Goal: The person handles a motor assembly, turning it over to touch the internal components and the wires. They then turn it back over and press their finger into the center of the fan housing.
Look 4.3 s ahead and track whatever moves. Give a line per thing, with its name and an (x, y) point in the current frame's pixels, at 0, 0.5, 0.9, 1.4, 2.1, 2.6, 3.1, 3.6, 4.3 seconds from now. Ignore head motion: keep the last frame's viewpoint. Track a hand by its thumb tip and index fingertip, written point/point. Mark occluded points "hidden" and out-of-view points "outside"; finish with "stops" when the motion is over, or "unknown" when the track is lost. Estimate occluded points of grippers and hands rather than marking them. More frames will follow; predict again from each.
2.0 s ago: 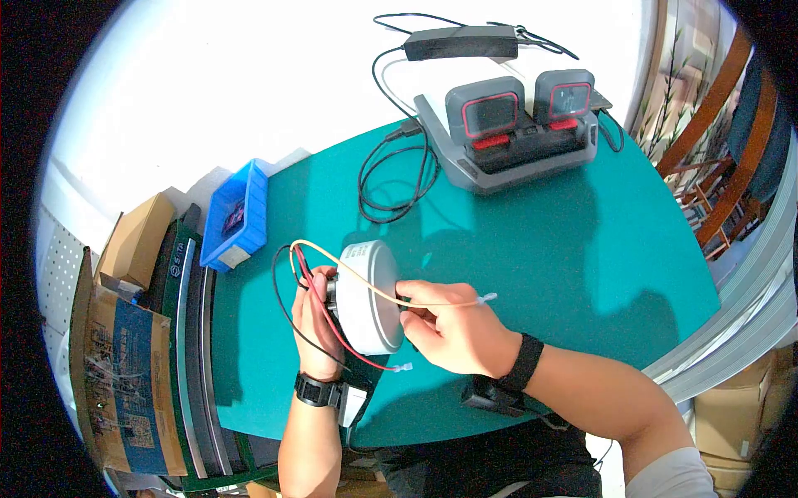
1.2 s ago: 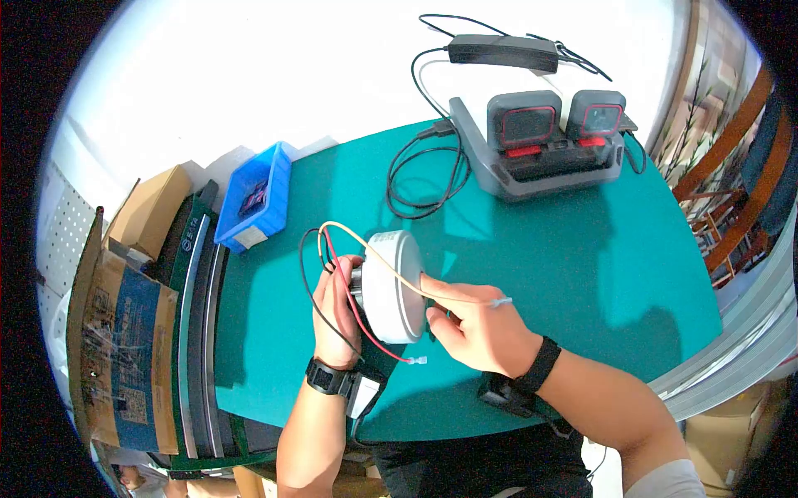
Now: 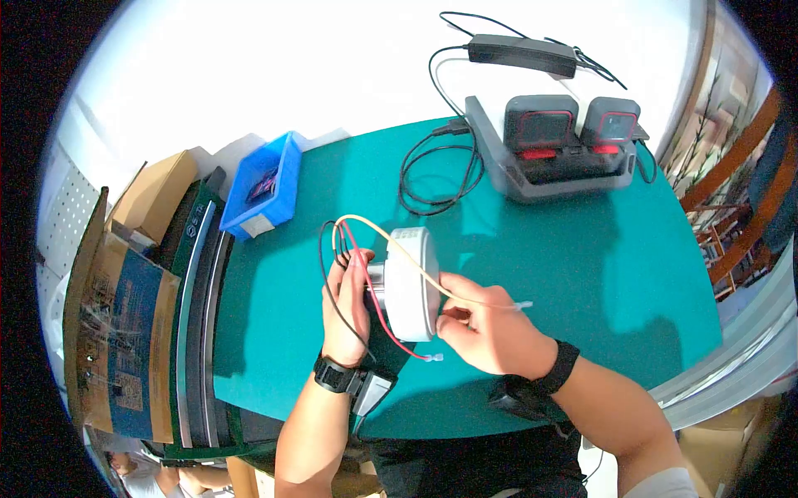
left hand: (354, 256)/(371, 255) (335, 251)/(373, 258) (331, 253)/(375, 256) (342, 257)/(372, 256) (341, 256)/(373, 255) (343, 257)/(373, 256) (339, 257)/(375, 255) (338, 258)/(363, 252) (338, 271)/(355, 258)
right hand: (445, 321)/(434, 284) (444, 312)/(435, 286) (446, 288)/(442, 286) (448, 288)/(445, 291) (448, 291)/(446, 293) (447, 279)/(449, 302) (444, 287)/(447, 299) (463, 276)/(472, 292) (441, 300)/(444, 295)

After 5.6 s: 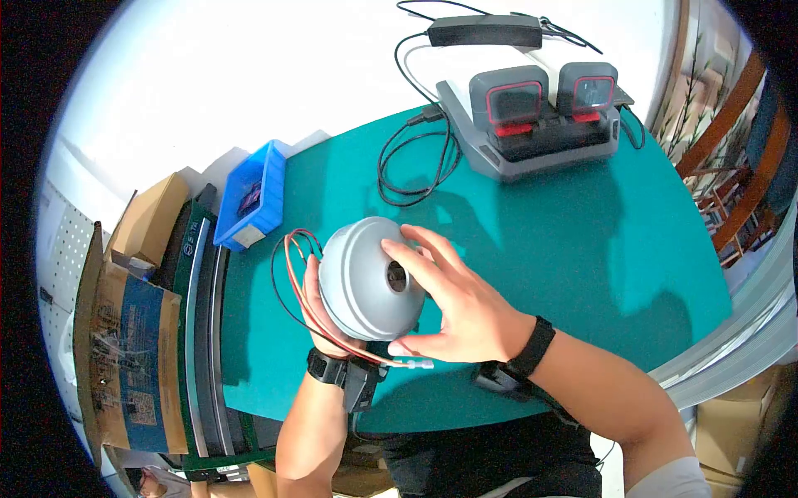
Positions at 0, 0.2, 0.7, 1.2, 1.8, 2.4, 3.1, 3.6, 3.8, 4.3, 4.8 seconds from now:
motor assembly with gray fan housing and wires: (370, 279) (389, 271) (420, 254) (411, 262) (406, 262) (405, 264) (405, 266) stops
left hand: (307, 267)/(331, 246) (323, 259)/(360, 249) (352, 289)/(368, 253) (372, 302)/(364, 261) (383, 307)/(362, 265) (383, 304)/(362, 271) (381, 307)/(359, 273) (384, 312)/(357, 278) stops
right hand: (403, 344)/(391, 247) (397, 339)/(410, 218) (443, 271)/(423, 240) (462, 232)/(403, 252) (458, 233)/(403, 249) (457, 233)/(401, 250) (454, 236)/(401, 252) (449, 240)/(401, 254) stops

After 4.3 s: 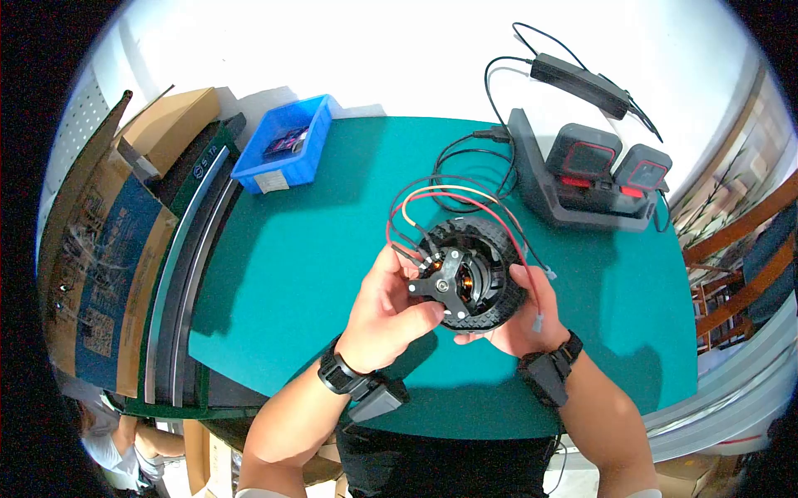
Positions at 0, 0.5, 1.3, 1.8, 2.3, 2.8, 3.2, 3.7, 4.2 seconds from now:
left hand: (439, 317)/(421, 271) (438, 315)/(424, 265) (439, 315)/(426, 265) (435, 314)/(425, 265) (444, 314)/(427, 261) stops

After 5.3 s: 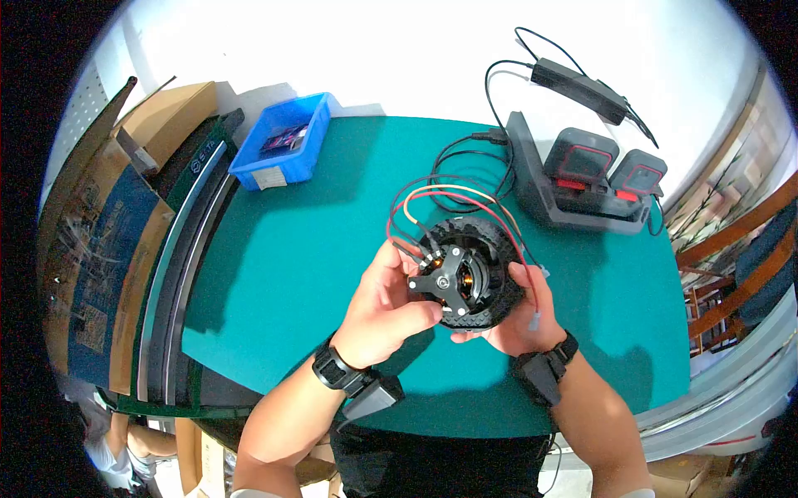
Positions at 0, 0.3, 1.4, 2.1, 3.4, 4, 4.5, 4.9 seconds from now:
left hand: (440, 316)/(429, 256) (440, 316)/(429, 256) (452, 308)/(448, 238) (412, 244)/(433, 242) (417, 282)/(428, 224) (426, 294)/(429, 225) (426, 282)/(427, 224) (437, 283)/(423, 224)
right hand: (518, 263)/(463, 255) (529, 254)/(464, 253) (531, 250)/(448, 270) (497, 292)/(450, 279) (516, 257)/(472, 247) (520, 252)/(469, 249) (522, 259)/(458, 270) (517, 256)/(469, 250)

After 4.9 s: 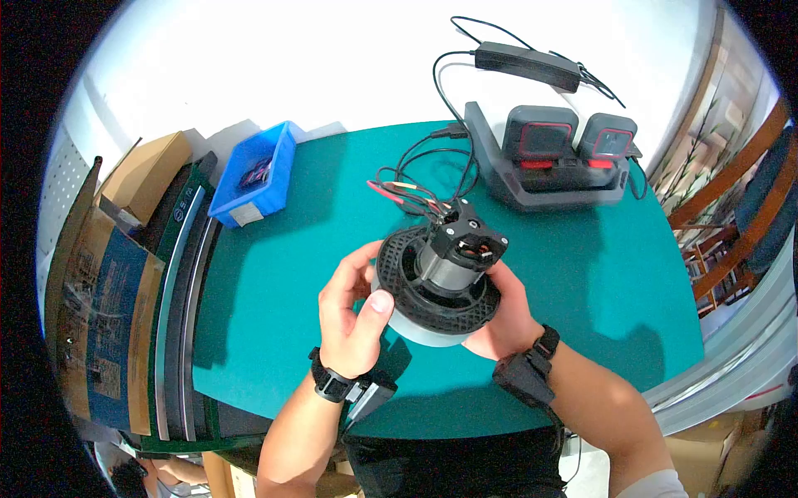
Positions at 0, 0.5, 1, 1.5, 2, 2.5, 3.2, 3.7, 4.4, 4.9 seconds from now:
motor assembly with gray fan housing and wires: (440, 279) (436, 281) (426, 259) (423, 253) (419, 262) (416, 263) (413, 265) stops
left hand: (389, 292)/(376, 236) (442, 329)/(388, 237) (395, 283)/(375, 241) (360, 255)/(379, 248) (386, 276)/(374, 240) (401, 293)/(374, 236) (399, 288)/(380, 242) (396, 282)/(378, 243) (399, 297)/(370, 242) (394, 290)/(375, 243)
right hand: (478, 250)/(429, 253) (484, 241)/(431, 247) (500, 236)/(422, 261) (454, 258)/(418, 287) (433, 303)/(417, 285) (425, 322)/(417, 286) (421, 324)/(413, 297) stops

